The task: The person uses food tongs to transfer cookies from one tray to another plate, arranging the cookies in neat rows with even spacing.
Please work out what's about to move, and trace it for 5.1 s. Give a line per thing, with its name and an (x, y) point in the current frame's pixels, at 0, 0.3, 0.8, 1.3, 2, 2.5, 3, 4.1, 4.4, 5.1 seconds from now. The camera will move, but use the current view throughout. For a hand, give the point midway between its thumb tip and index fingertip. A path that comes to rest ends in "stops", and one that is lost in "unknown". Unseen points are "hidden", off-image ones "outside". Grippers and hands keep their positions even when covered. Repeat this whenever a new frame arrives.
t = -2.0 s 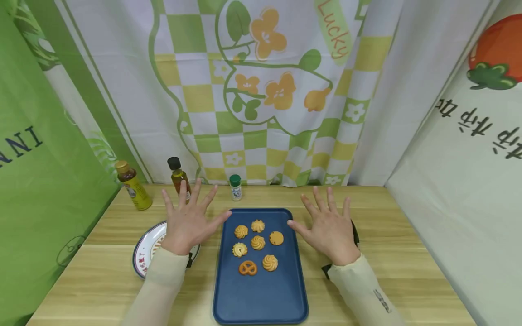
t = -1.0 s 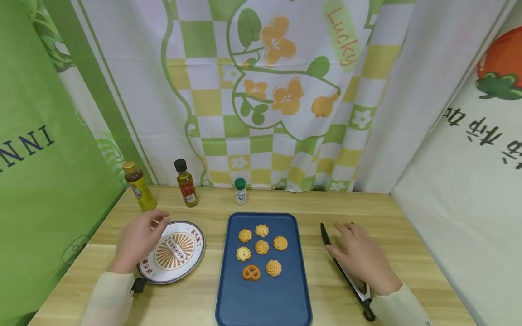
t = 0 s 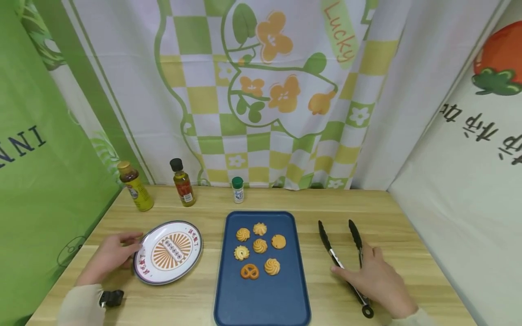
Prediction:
black and steel food tongs: (348, 264) (348, 264) (348, 263) (347, 262) (337, 255) (318, 246) (293, 246) (264, 249) stops
right hand: (351, 251) (351, 253) (352, 257) (352, 258) (344, 251) (325, 246) (299, 242) (275, 252) stops

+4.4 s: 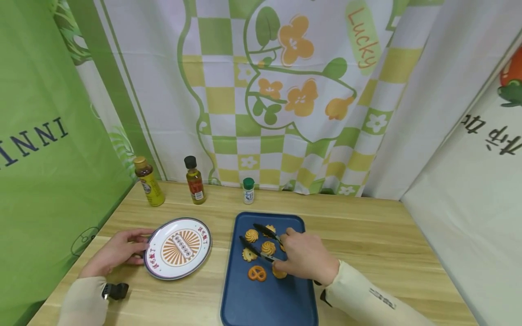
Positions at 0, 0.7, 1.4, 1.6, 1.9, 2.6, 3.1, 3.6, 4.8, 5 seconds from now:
black and steel food tongs: (274, 252) (275, 252) (273, 251) (272, 249) (264, 245) (227, 242) (198, 244) (196, 245) (239, 241) (255, 243)
golden swirl cookie: (251, 235) (251, 235) (250, 233) (249, 231) (239, 226) (200, 225) (172, 234) stops
right hand: (283, 257) (284, 260) (281, 257) (280, 255) (270, 248) (234, 244) (210, 248) (207, 252) (247, 243) (261, 243)

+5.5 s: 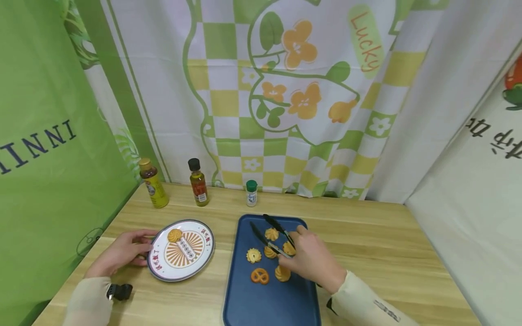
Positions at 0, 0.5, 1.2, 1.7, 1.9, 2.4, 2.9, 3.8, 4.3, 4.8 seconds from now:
black and steel food tongs: (283, 246) (292, 249) (294, 249) (294, 249) (293, 249) (293, 248) (293, 247) (284, 245) (269, 241) (249, 246)
golden star-ridged cookie: (272, 235) (272, 235) (272, 235) (272, 235) (272, 235) (272, 234) (272, 233) (262, 230) (247, 226) (226, 231)
right hand: (287, 247) (297, 252) (300, 260) (300, 258) (299, 257) (299, 258) (300, 257) (291, 253) (276, 251) (256, 255)

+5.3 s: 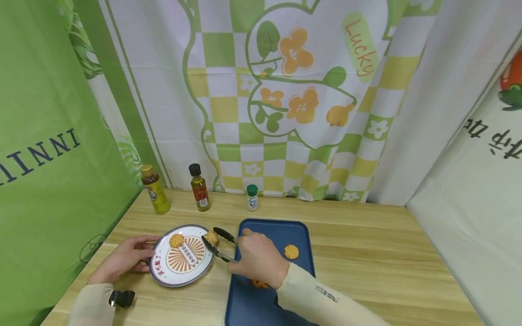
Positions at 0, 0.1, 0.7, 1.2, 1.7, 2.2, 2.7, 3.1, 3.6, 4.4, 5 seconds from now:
black and steel food tongs: (233, 253) (230, 254) (211, 252) (210, 250) (210, 250) (213, 249) (228, 254) (243, 262) (263, 272) (279, 280) (280, 282)
golden star-ridged cookie: (211, 238) (208, 238) (191, 239) stops
right hand: (242, 261) (239, 262) (221, 261) (220, 261) (221, 261) (222, 259) (234, 258) (248, 266) (266, 278) (282, 285) (283, 289)

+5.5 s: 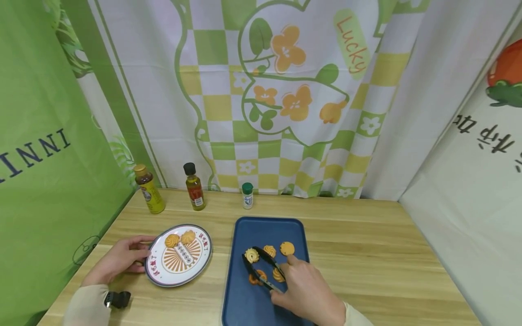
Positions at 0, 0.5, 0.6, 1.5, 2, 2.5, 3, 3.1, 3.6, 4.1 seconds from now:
black and steel food tongs: (275, 278) (273, 276) (272, 276) (270, 272) (249, 272) (216, 270) (192, 269) (190, 268) (184, 269) (186, 265)
pale flower cookie with dark center: (251, 255) (250, 253) (250, 253) (248, 247) (226, 249) (191, 248) (172, 250) (170, 250) (167, 253) (168, 254)
right hand: (278, 285) (277, 282) (277, 282) (274, 277) (254, 278) (223, 276) (203, 274) (200, 274) (195, 279) (196, 273)

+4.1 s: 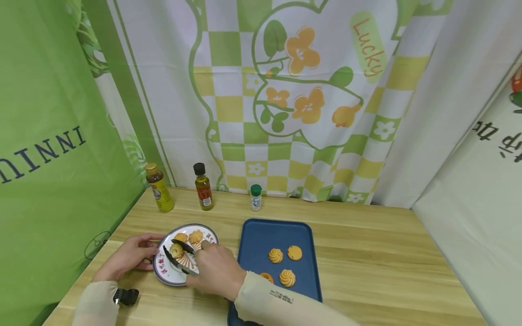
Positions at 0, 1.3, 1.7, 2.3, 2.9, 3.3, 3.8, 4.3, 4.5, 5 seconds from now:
black and steel food tongs: (193, 264) (225, 258) (242, 259) (288, 270) (307, 283) (307, 282) (304, 284) (303, 283) stops
right hand: (203, 273) (231, 260) (246, 261) (289, 270) (309, 286) (308, 288) (306, 287) stops

